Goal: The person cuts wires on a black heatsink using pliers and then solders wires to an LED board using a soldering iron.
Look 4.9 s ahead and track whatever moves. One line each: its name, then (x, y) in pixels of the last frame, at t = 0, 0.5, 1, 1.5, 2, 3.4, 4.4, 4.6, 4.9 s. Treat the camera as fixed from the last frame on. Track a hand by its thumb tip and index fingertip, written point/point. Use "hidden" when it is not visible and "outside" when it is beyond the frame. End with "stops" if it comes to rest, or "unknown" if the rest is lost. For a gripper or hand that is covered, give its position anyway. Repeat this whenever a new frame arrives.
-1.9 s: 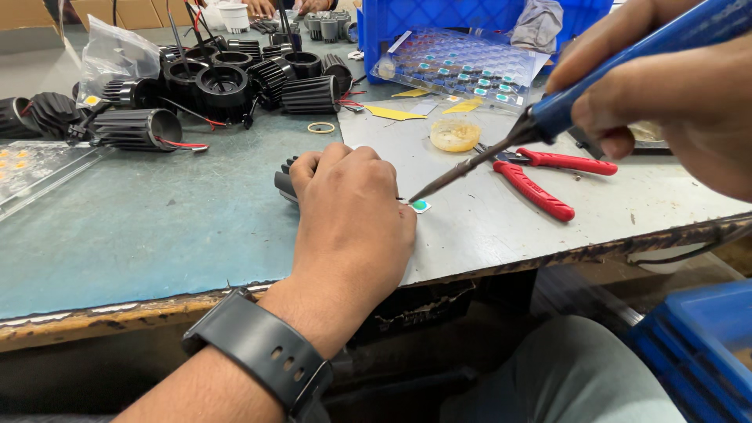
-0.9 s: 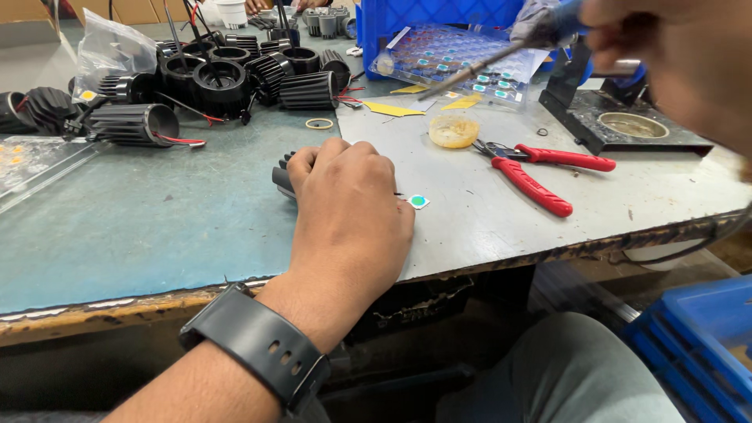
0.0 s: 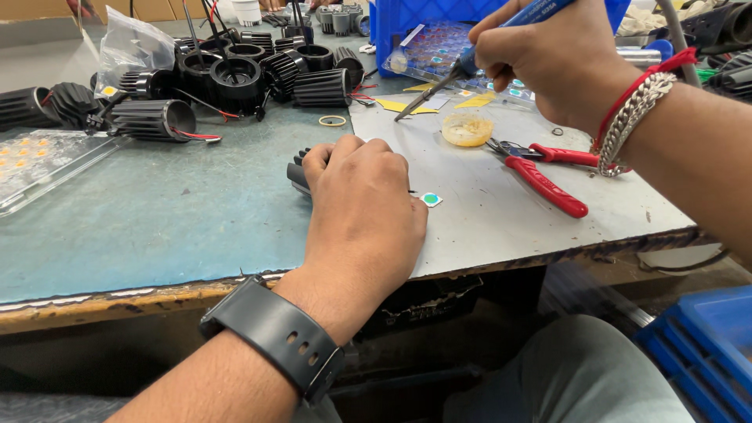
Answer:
blue soldering iron: (475, 59) (472, 54) (503, 20) (677, 22) (625, 111) (596, 110) (541, 59) (463, 101) (436, 124)
right hand: (482, 56)/(484, 54) (472, 46)/(472, 41) (523, 22)/(527, 31) (703, 16)/(701, 8) (663, 110)/(642, 93) (621, 123)/(595, 87) (554, 63)/(539, 26) (456, 130)/(448, 78) (424, 197)/(414, 111)

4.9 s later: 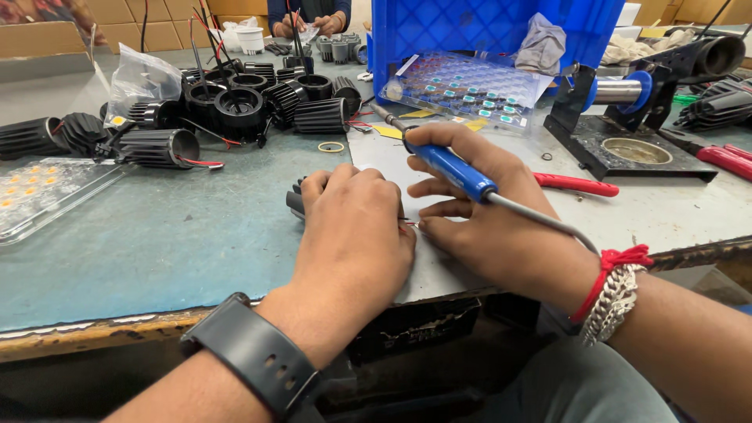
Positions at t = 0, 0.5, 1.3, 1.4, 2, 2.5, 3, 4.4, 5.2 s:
black finned heatsink with wires: (313, 202) (359, 208) (361, 202) (361, 202) hidden hidden hidden (306, 201) (305, 202)
left hand: (403, 225)/(391, 218) (389, 227)/(390, 200) (380, 229)/(382, 226) (383, 223)/(390, 220) (396, 237)/(394, 232) (406, 227)/(389, 222) (395, 234)/(389, 231) (394, 226)/(391, 227) (395, 225)/(395, 228)

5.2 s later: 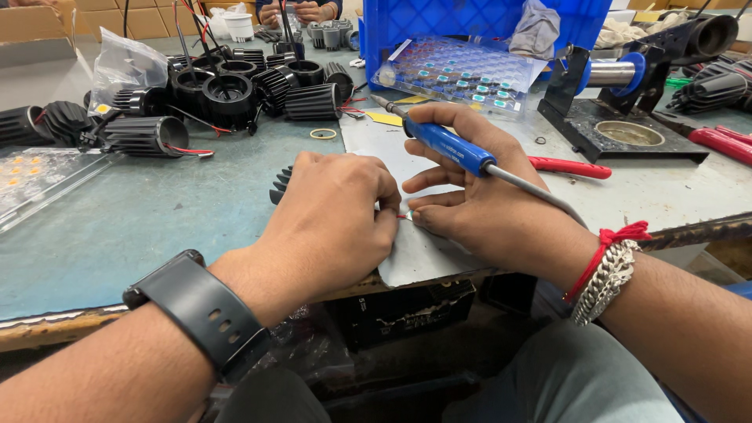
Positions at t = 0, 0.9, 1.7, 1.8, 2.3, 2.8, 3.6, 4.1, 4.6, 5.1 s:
blue soldering iron: (430, 135) (534, 44) (465, 84) (465, 81) (621, 79) (601, 151) (597, 157) (591, 155) (635, 71) (606, 118)
right hand: (408, 213)/(408, 119) (559, 40)/(534, 23) (461, 85)/(453, 72) (467, 82)/(457, 65) (656, 92)/(641, 56) (631, 165)/(609, 129) (625, 172)/(606, 131) (624, 175)/(598, 129) (663, 102)/(661, 45) (632, 136)/(613, 90)

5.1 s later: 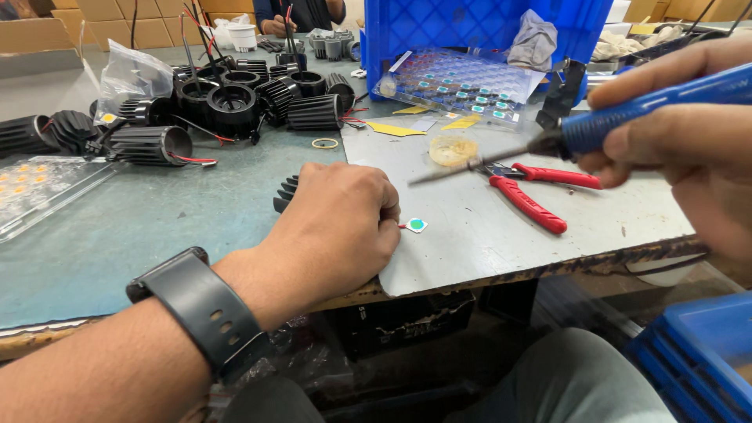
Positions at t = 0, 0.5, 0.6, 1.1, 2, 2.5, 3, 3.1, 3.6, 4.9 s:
blue soldering iron: (597, 128) (582, 161) (581, 161) (589, 152) (602, 139) (517, 102) (416, 151) (413, 152) (413, 154) (433, 121)
black finned heatsink with wires: (298, 197) (299, 197) (299, 197) (298, 197) (298, 197) (296, 198) (296, 195) (295, 195) (354, 215) (338, 215)
left hand: (387, 218)/(384, 223) (388, 219)/(385, 225) (388, 219)/(385, 226) (386, 220)/(383, 224) (387, 218)/(385, 221) (385, 220)/(382, 225) (384, 219)/(386, 212) (388, 222)/(387, 210) (372, 234)/(376, 228) (378, 237)/(384, 236)
right hand: (622, 146)/(604, 102) (613, 180)/(584, 140) (611, 183)/(583, 141) (622, 169)/(596, 130) (639, 148)/(619, 109) (507, 116)/(498, 76) (401, 217)/(385, 133) (399, 218)/(383, 135) (402, 218)/(385, 134) (415, 200)/(405, 99)

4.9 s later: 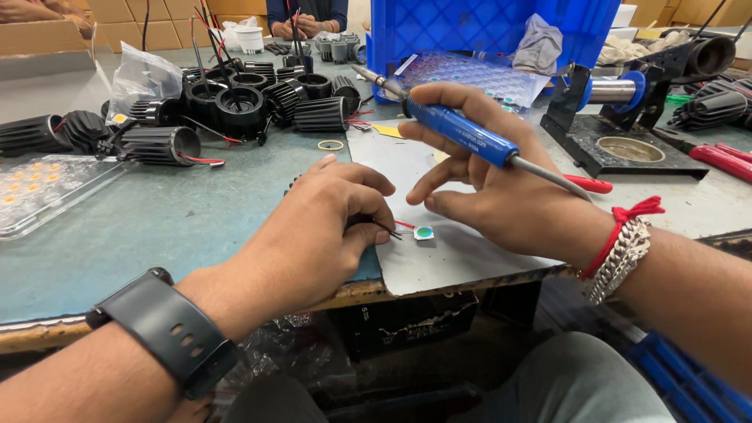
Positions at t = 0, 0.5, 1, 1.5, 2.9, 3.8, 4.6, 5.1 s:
blue soldering iron: (439, 120) (418, 139) (413, 148) (413, 147) (429, 149) (463, 124) (464, 124) (458, 130)
black finned heatsink with wires: (343, 214) (343, 212) (343, 214) (361, 229) hidden (357, 210) (360, 201) (359, 202)
small white LED board with green centre: (423, 233) (422, 234) (417, 236) (403, 235) (401, 230) (410, 242) (415, 236) (415, 235)
left hand: (383, 237)/(388, 236) (383, 238)/(389, 232) (386, 232)/(391, 227) (390, 238)/(375, 239) (389, 235)/(381, 234) (363, 242)/(363, 184) (350, 212)/(361, 154) (349, 214)/(358, 158)
right hand: (420, 199)/(412, 97) (427, 224)/(393, 123) (426, 224)/(387, 134) (414, 233)/(389, 131) (412, 229)/(408, 130) (439, 199)/(447, 104) (440, 198)/(449, 106) (437, 204)/(440, 111)

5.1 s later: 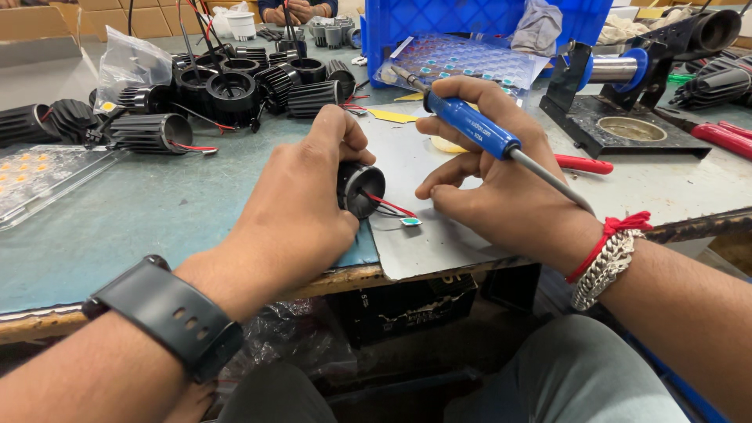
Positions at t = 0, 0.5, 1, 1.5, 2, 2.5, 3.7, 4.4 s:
blue soldering iron: (454, 112) (451, 113) (451, 112) (449, 113) (445, 113) (439, 117) (420, 133) (419, 132)
black finned heatsink with wires: (353, 188) (349, 191) (347, 191) (346, 190) (344, 192) (344, 192) (352, 199) (348, 203)
left hand: (342, 200)/(351, 142) (345, 204)/(347, 152) (341, 208)/(344, 154) (336, 211)/(343, 153) (337, 211)/(342, 157) (338, 210)/(341, 158) (375, 232)/(368, 222) (368, 231)/(364, 203)
right hand: (433, 189)/(434, 92) (431, 191)/(431, 93) (432, 190)/(432, 94) (430, 191)/(430, 94) (427, 194)/(427, 98) (423, 205)/(420, 97) (402, 216)/(395, 114) (402, 216)/(395, 114)

